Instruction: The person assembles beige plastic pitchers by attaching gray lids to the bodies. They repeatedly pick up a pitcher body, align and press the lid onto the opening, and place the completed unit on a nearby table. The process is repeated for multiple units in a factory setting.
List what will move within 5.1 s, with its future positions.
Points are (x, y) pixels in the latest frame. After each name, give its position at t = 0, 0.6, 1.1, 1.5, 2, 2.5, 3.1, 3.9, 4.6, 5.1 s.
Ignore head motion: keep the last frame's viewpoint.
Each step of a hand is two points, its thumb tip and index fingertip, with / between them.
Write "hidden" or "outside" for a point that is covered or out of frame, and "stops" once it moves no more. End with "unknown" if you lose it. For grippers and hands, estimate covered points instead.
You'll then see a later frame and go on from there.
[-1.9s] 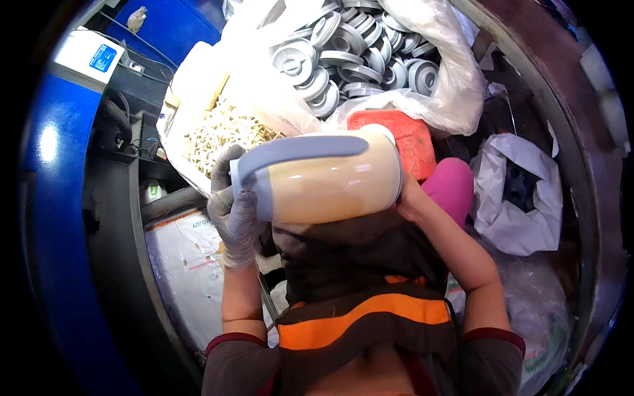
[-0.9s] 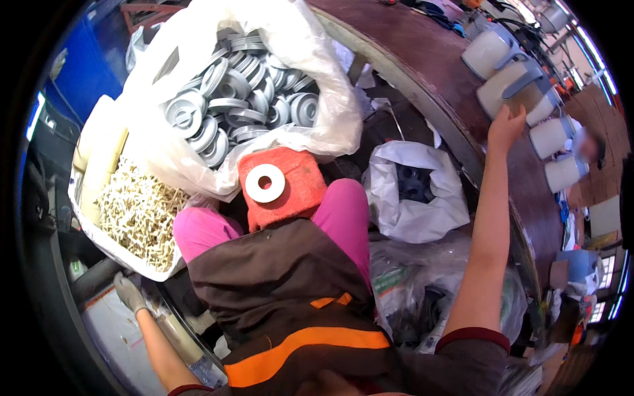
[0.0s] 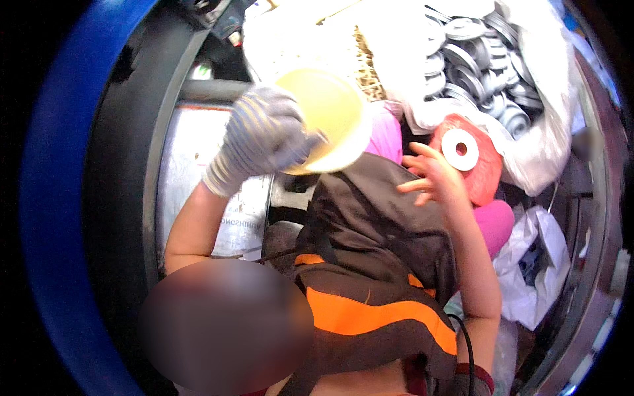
beige pitcher body: (319, 121) (401, 155) (401, 231) (414, 237) (415, 244) (425, 247) (421, 247) (411, 241) (416, 248) (417, 258)
gray pitcher top with spout and handle: hidden hidden hidden hidden hidden hidden (471, 299) (467, 191) (459, 199) (455, 212)
left hand: (315, 142)/(292, 142) (333, 88)/(355, 86) (361, 110)/(373, 122) (417, 175)/(415, 159) (443, 198)/(446, 199) (460, 209)/(457, 212) (460, 201)/(462, 208) (441, 170)/(453, 182) (441, 154)/(455, 186) (454, 204)/(457, 204)
right hand: (425, 164)/(416, 156) (438, 181)/(435, 163) (442, 219)/(437, 218) (473, 218)/(466, 213) (429, 345)/(430, 350) (398, 359)/(408, 353) (491, 300)/(508, 293) (496, 217)/(494, 200) (492, 218)/(486, 210) (480, 230)/(480, 221)

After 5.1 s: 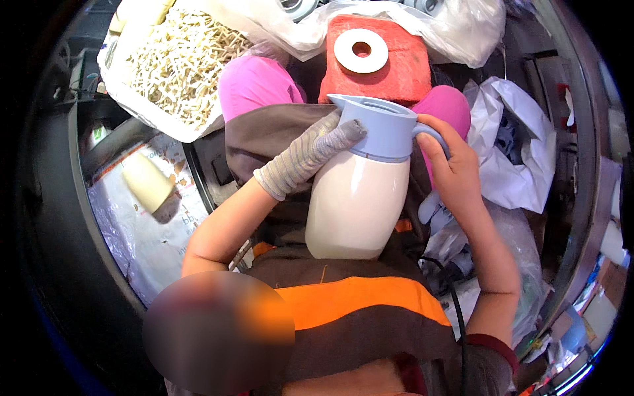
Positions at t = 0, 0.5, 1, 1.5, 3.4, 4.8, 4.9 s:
beige pitcher body: (357, 203) (371, 203) (416, 64) (398, 60) (411, 132) (279, 42) (282, 39)
gray pitcher top with spout and handle: (378, 127) (393, 134) (469, 29) (425, 39) (394, 59) (196, 83) (199, 82)
white ring-shaped pressing tool: (361, 49) (361, 49) outside outside (360, 39) hidden hidden
left hand: (364, 122)/(379, 114) (361, 48)/(369, 55) outside (431, 17)/outside (364, 31)/(367, 29) (178, 83)/(199, 64) (180, 79)/(200, 62)
right hand: (423, 134)/(420, 122) (438, 141)/(444, 169) (501, 71)/(487, 88) (424, 61)/(438, 45) (463, 79)/(458, 69) (366, 43)/(373, 16) (367, 36)/(377, 13)

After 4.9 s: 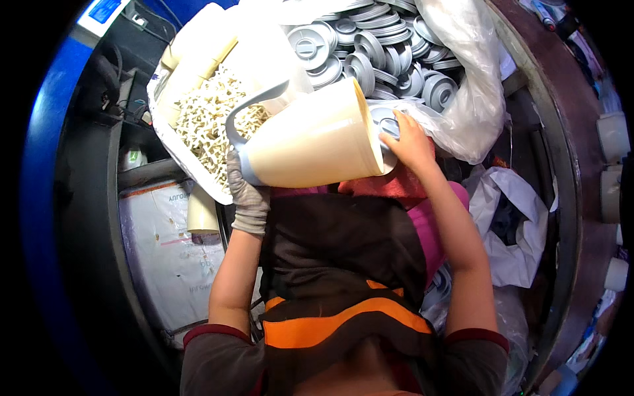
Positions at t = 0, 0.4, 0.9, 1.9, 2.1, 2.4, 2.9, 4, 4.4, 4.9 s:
beige pitcher body: (315, 137) (323, 152) (334, 195) (362, 231) (377, 272) (409, 276) (619, 210) hidden hidden hidden
gray pitcher top with spout and handle: (244, 160) (252, 172) (263, 190) (267, 201) (320, 218) (414, 203) hidden hidden hidden hidden
round gray base cap: (386, 125) (413, 135) (409, 198) (433, 252) (420, 306) (410, 326) hidden hidden hidden hidden
beige pitcher body: hidden hidden hidden hidden hidden hidden hidden (286, 182) (335, 267) (337, 268)
small beige plastic sprue: hidden hidden hidden hidden hidden hidden hidden (288, 198) (339, 243) (318, 207)
left hand: (229, 154)/(245, 141) (233, 166)/(253, 152) (248, 168)/(268, 156) (269, 231)/(292, 187) (314, 226)/(329, 199) (376, 187)/(380, 161) (193, 180)/(182, 174) (227, 188)/(235, 174) (328, 271)/(338, 238) (322, 220)/(321, 229)
right hand: (386, 135)/(396, 113) (413, 140)/(409, 117) (406, 213)/(417, 165) (396, 217)/(393, 210) (423, 211)/(414, 210) (466, 268)/(442, 259) unknown

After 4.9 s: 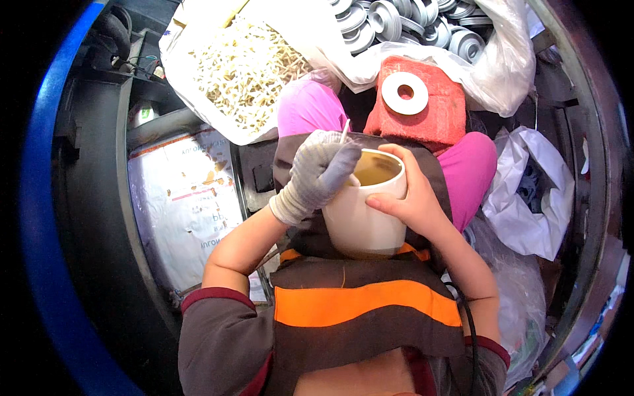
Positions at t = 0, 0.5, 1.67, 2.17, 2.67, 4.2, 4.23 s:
beige pitcher body: (365, 206) (411, 198) (384, 208) (390, 211) (390, 212) (377, 215) (377, 214)
gray pitcher top with spout and handle: hidden hidden hidden (454, 242) (497, 254) (395, 152) (392, 152)
left hand: (350, 144)/(347, 159) (376, 180)/(378, 146) (376, 157)/(389, 146) (399, 157)/(412, 150) (398, 154)/(417, 154) (376, 150)/(394, 140) (377, 151)/(393, 141)
right hand: (373, 198)/(390, 148) (455, 183)/(435, 128) (454, 185)/(446, 164) (469, 247)/(470, 246) (517, 256)/(525, 246) (431, 156)/(431, 145) (429, 157)/(429, 145)

